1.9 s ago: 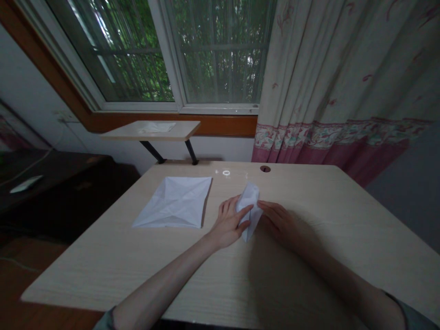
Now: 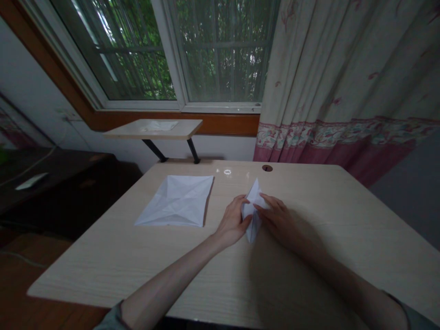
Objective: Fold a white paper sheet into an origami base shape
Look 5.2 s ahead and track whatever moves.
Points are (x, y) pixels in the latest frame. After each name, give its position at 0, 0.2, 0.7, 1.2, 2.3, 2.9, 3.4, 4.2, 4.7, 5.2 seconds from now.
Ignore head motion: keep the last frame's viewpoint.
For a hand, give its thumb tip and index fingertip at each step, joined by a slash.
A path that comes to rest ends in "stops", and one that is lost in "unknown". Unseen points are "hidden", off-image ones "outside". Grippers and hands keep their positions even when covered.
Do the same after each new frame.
folded white origami paper: (254, 211) (254, 211) (255, 210) (255, 212) (255, 214) (254, 215) (253, 215) (255, 217) (258, 219) (257, 224)
left hand: (249, 216)/(252, 203) (251, 220)/(252, 210) (255, 228)/(253, 208) (246, 207)/(246, 198) (248, 215)/(248, 206) (246, 212)/(247, 208) (245, 211)/(246, 208) (246, 212)/(250, 211) (244, 219)/(257, 220) (258, 227)/(253, 225)
right hand: (264, 215)/(254, 208) (267, 214)/(259, 203) (265, 213)/(260, 203) (266, 213)/(258, 200) (264, 216)/(263, 195) (266, 217)/(261, 213) (265, 217)/(259, 213) (268, 213)/(265, 215) (270, 212)/(267, 207) (266, 220)/(264, 217)

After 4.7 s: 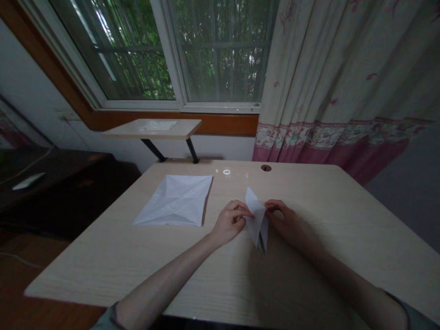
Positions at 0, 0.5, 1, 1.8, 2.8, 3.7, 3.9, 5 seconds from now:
left hand: (243, 218)/(256, 219) (257, 226)/(251, 224) (247, 221)/(252, 220) (250, 221)/(254, 223) (253, 219)/(257, 223) (254, 218)/(257, 223) (253, 218)/(256, 222) (242, 213)/(250, 213)
right hand: (269, 211)/(265, 206) (264, 219)/(262, 217) (258, 222)/(254, 225) (261, 224)/(255, 224) (263, 222)/(258, 225) (264, 216)/(260, 224) (262, 218)/(261, 224) (270, 210)/(267, 212)

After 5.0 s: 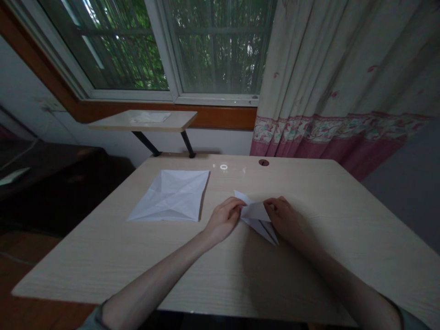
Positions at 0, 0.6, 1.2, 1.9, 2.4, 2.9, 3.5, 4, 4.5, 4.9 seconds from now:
left hand: (239, 208)/(248, 208) (244, 218)/(252, 213) (242, 214)/(247, 213) (246, 218)/(251, 214) (250, 241)/(252, 211) (250, 253)/(252, 212) (236, 218)/(248, 212) (236, 226)/(249, 210) (238, 224)/(249, 210) (238, 215)/(246, 208)
right hand: (268, 205)/(264, 207) (272, 198)/(265, 199) (263, 207)/(260, 207) (258, 214)/(248, 209) (258, 215)/(247, 208) (257, 215)/(247, 208) (254, 230)/(248, 208) (253, 241)/(248, 209) (253, 236)/(247, 210) (254, 229)/(248, 211)

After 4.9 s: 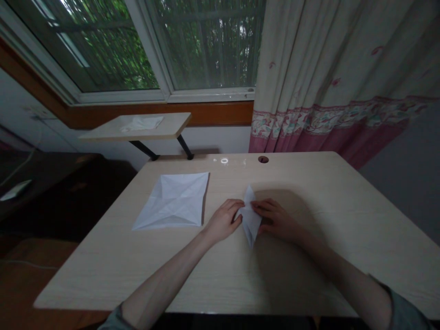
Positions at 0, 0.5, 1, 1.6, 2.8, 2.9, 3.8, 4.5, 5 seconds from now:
left hand: (240, 215)/(247, 208) (241, 209)/(241, 209) (240, 207)/(239, 210) (241, 212)/(246, 209) (238, 209)/(239, 210) (240, 211)/(240, 211) (241, 209)/(237, 203) (239, 209)/(239, 205) (250, 231)/(248, 222)
right hand: (256, 227)/(249, 210) (259, 211)/(252, 210) (263, 209)/(258, 209) (262, 212)/(252, 210) (260, 215)/(251, 200) (260, 215)/(250, 201) (260, 217)/(248, 210) (258, 219)/(247, 213) (259, 215)/(250, 210)

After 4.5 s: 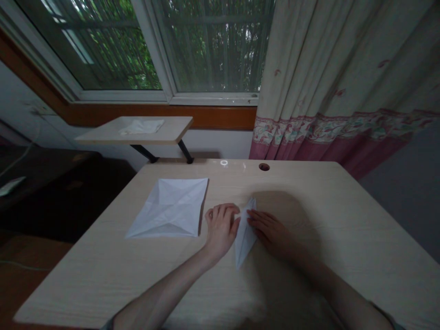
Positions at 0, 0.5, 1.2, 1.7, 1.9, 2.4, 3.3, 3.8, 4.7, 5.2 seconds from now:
folded white origami paper: (245, 230) (248, 225) (248, 218) (246, 218) (247, 219) (251, 222) stops
left hand: (238, 219)/(238, 214) (248, 243)/(247, 233) (240, 232)/(247, 229) (237, 229)/(243, 230) (238, 230)/(244, 231) (246, 233)/(250, 231) (247, 230)/(245, 230) (248, 229)/(248, 227) (242, 228)/(250, 229) (235, 231)/(252, 236)
right hand: (257, 230)/(246, 223) (259, 226)/(249, 220) (260, 228)/(249, 220) (258, 233)/(246, 228) (257, 233)/(247, 231) (260, 232)/(252, 233) (257, 228)/(255, 231) (256, 227)/(254, 229) (265, 226)/(256, 221) (261, 228)/(250, 219)

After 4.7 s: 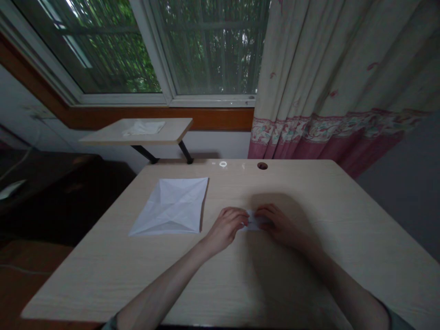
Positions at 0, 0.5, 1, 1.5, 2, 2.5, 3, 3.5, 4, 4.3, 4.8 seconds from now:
left hand: (242, 224)/(250, 225) (235, 228)/(251, 232) (246, 232)/(248, 228) (251, 239)/(244, 226) (251, 240)/(244, 223) (243, 229)/(244, 217) (238, 218)/(247, 215) (251, 237)/(251, 220) (242, 230)/(248, 214) (239, 226)/(248, 215) (247, 227)/(249, 221)
right hand: (264, 223)/(255, 217) (260, 225)/(249, 215) (258, 230)/(250, 217) (265, 229)/(251, 227) (264, 229)/(251, 229) (265, 224)/(254, 225) (269, 227)/(256, 223) (268, 227)/(255, 221) (265, 229)/(254, 218) (259, 225)/(251, 217) (259, 225)/(250, 221)

